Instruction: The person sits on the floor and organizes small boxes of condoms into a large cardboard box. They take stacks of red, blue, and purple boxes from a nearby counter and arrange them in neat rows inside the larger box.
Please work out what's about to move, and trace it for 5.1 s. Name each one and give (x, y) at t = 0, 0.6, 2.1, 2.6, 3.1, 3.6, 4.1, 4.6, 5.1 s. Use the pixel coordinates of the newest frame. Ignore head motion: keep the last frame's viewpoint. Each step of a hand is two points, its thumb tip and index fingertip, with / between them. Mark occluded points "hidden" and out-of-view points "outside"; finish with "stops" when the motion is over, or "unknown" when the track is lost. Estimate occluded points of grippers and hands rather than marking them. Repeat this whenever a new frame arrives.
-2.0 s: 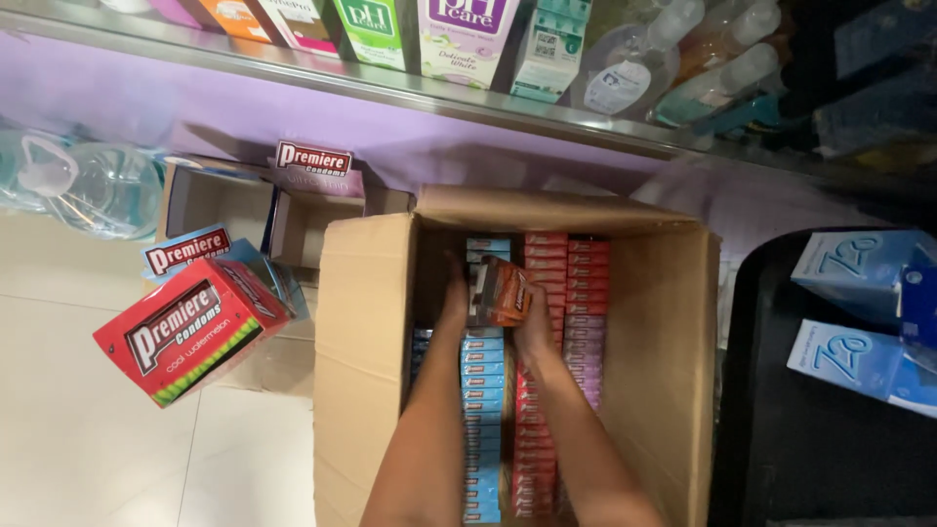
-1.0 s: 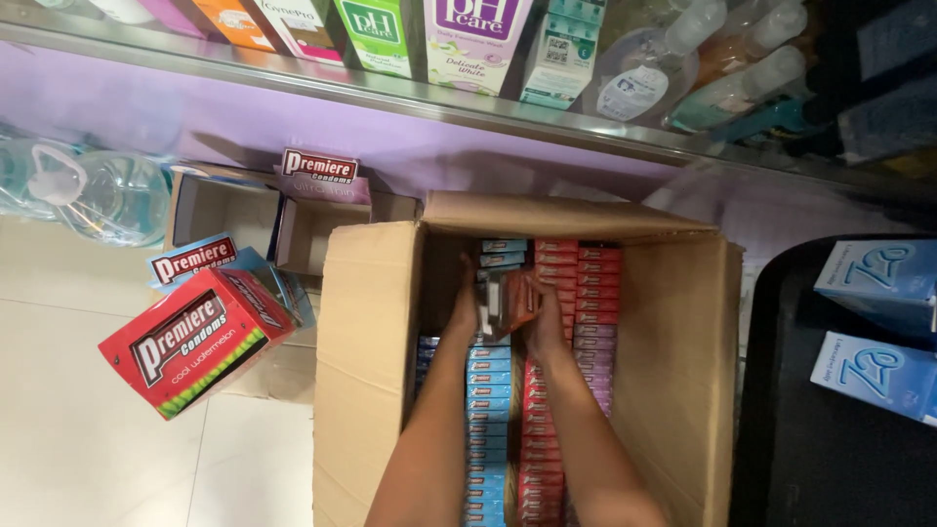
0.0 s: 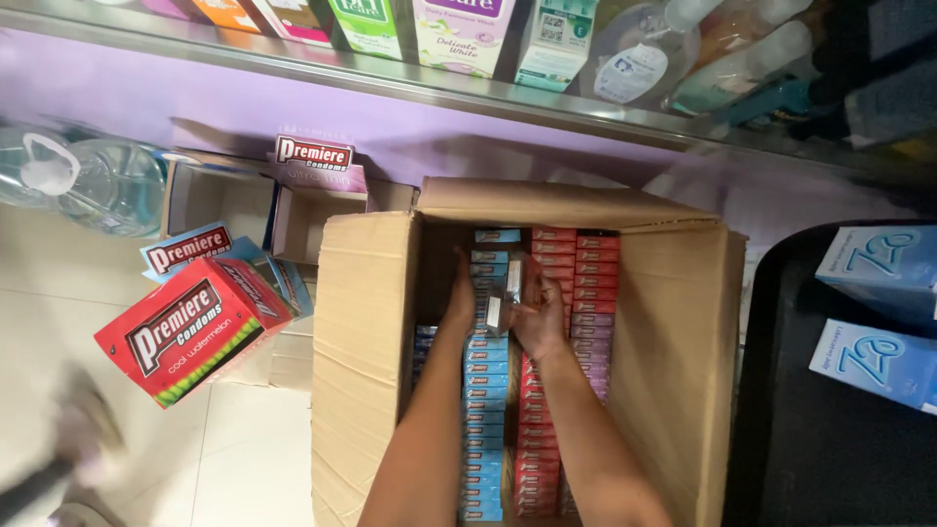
small orange condom pack: (495, 312) (588, 354) (574, 301) (539, 269) (506, 238) stops
small orange condom pack: (515, 278) (628, 321) hidden (633, 289) (633, 289) (583, 303) (585, 413) (604, 442) (617, 262)
left hand: (458, 252)/(491, 256) (508, 260)/(499, 235) (526, 257)/(491, 236) (511, 263)/(488, 243) (523, 256)/(468, 236) (524, 238)/(478, 237) (565, 292)/(556, 270) (603, 282)/(595, 241) (591, 294)/(588, 249)
right hand: (546, 277)/(519, 269) (622, 308)/(590, 306) (593, 317)/(602, 291) (525, 257)/(514, 234) (569, 289)/(576, 266) (588, 328)/(593, 299) (571, 422)/(590, 396) (601, 468)/(611, 432) (624, 280)/(633, 266)

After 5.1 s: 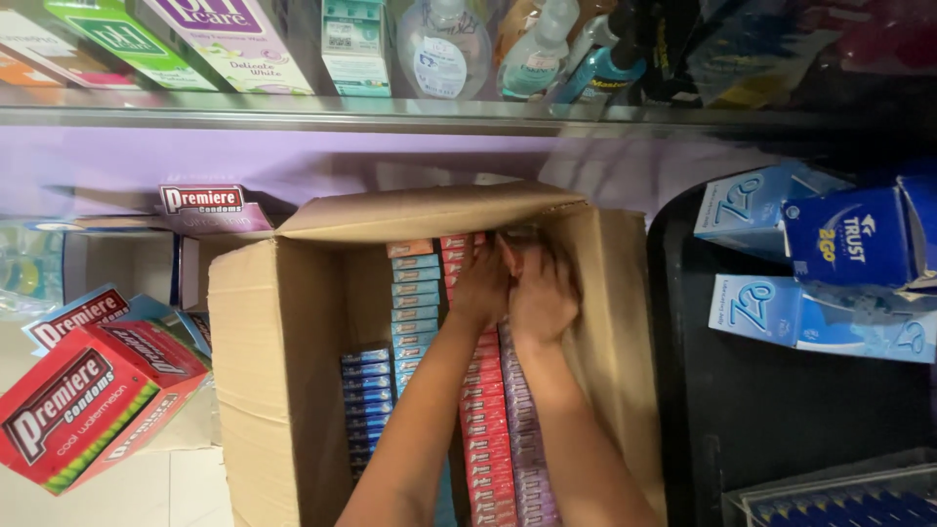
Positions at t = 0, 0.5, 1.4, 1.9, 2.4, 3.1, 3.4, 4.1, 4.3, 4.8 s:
left hand: (518, 288)/(507, 245) (513, 289)/(508, 250) (511, 310)/(482, 266) (507, 342)/(480, 304) (518, 425)/(499, 382) (459, 316)/(434, 275) (449, 314)/(417, 278) (407, 296)/(397, 284) (401, 295)/(400, 286) (391, 297)/(419, 291)
right hand: (527, 267)/(531, 253) (501, 238)/(522, 241) (507, 263)/(509, 230) (460, 292)/(463, 252) (445, 314)/(448, 272) (451, 358)/(463, 313) (446, 359)/(463, 313) (421, 302)/(456, 278) (428, 295)/(450, 275) (448, 293)/(439, 299)

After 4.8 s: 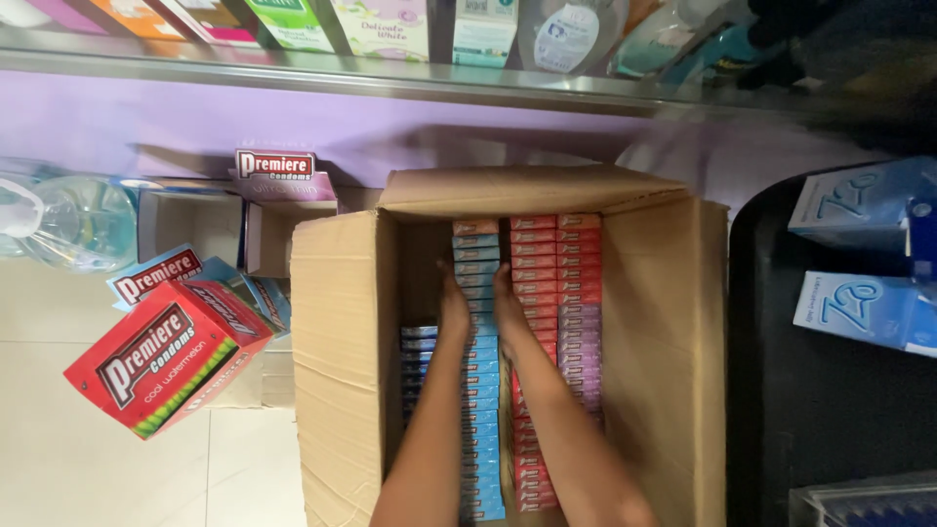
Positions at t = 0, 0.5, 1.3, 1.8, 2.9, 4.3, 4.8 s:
large cardboard box: (511, 356) (511, 356) (511, 356) (526, 393) (532, 359) stops
left hand: (441, 266)/(465, 263) (443, 280)/(451, 279) (458, 414)/(439, 390) (416, 389)/(359, 327) (409, 383)/(358, 302) stops
right hand: (507, 267)/(490, 272) (505, 323)/(497, 325) (496, 412)/(493, 404) (509, 424)/(508, 415) (508, 236)/(500, 247) (493, 216)/(488, 224) (483, 219)/(494, 218)

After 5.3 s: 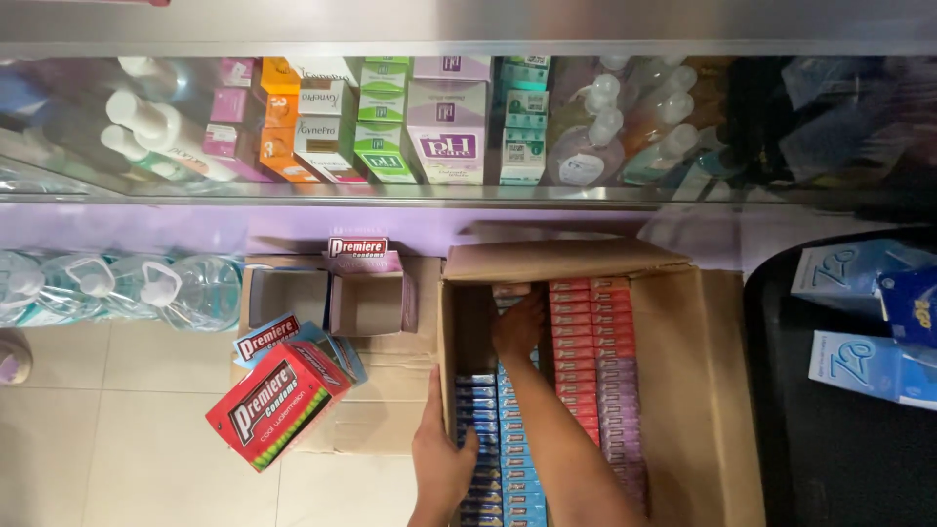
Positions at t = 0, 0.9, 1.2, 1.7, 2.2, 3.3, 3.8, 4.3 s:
large cardboard box: (571, 398) (579, 425) (583, 440) (567, 434) (566, 500) outside outside (549, 478)
open red Premiere watermelon display box: hidden hidden hidden outside outside outside (139, 487) (297, 281)
left hand: (471, 432)/(429, 363) (473, 433)/(430, 368) (465, 435)/(427, 369) outside/(422, 488) outside outside outside/(196, 519) (319, 332)/(311, 332)
right hand: (492, 304)/(536, 293) (490, 378)/(531, 348) (497, 491)/(532, 448) outside outside outside outside outside

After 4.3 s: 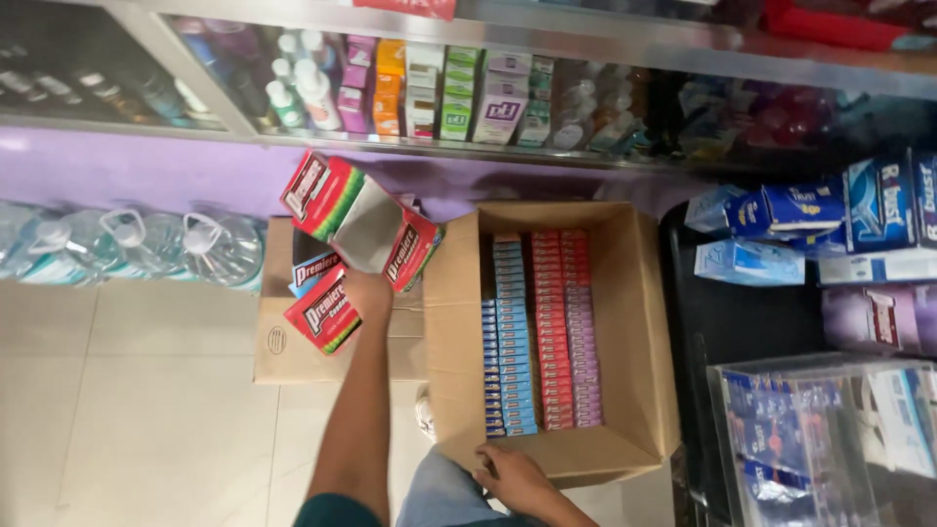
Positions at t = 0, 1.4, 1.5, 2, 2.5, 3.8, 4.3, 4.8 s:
large cardboard box: (550, 340) (559, 340) (559, 341) (568, 355) (552, 330) stops
open red Premiere watermelon display box: (366, 227) (380, 227) (387, 223) stops
clear acrylic display case: (820, 446) (820, 446) (820, 446) (820, 446) (820, 446) (820, 446) (802, 453) (799, 468)
left hand: (371, 272)/(363, 273) (414, 252)/(417, 261) (425, 261)/(424, 263) (564, 460)/(546, 408) (751, 505)/(750, 487) (723, 479)/(725, 449) (759, 470)/(738, 422) (730, 506)/(706, 470)
right hand: (477, 477)/(480, 455) (492, 505)/(492, 482) (491, 508)/(491, 484) (586, 501)/(583, 478) outside outside outside outside

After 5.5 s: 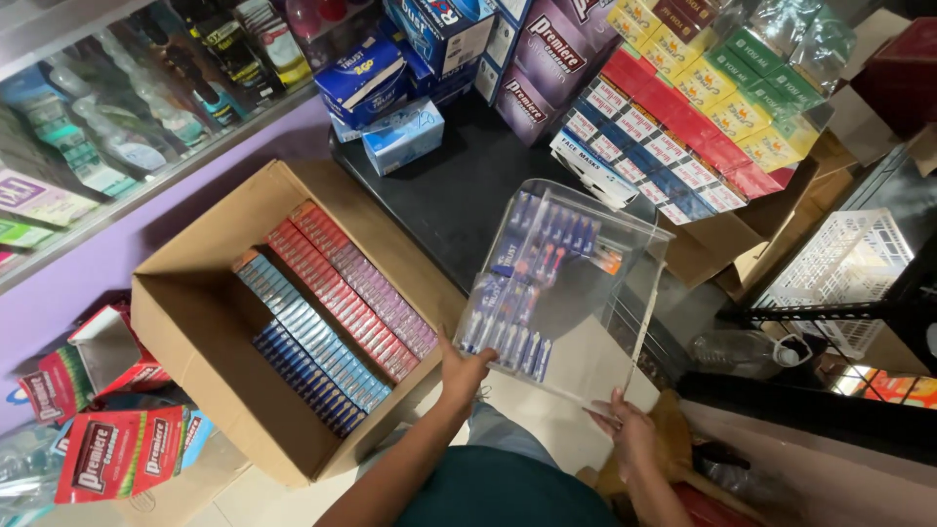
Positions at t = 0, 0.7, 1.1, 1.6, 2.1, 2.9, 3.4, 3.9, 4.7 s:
clear acrylic display case: (564, 297) (587, 315) (567, 269) (549, 251) (553, 258) (563, 274) (562, 264) (560, 253) (546, 249)
stack of dark blue Trust condom packs: (507, 344) (507, 344) (507, 344) (507, 344) (507, 344) (486, 144) (460, 146) (448, 189) (392, 342)
left hand: (495, 355)/(445, 326) (486, 297)/(448, 259) (480, 282)/(468, 269) (442, 309)/(442, 309) (479, 331)/(481, 312) (486, 309)/(481, 275) (488, 310)/(475, 275) (488, 344)/(470, 307) (416, 351)/(441, 342)
right hand: (617, 385)/(607, 400) (569, 400)/(547, 405) (497, 330)/(484, 330) (519, 325)/(513, 320) (529, 349)/(535, 322) (485, 268)/(486, 228) (482, 265)/(489, 224) (476, 292)/(482, 257) (467, 403)/(436, 376)

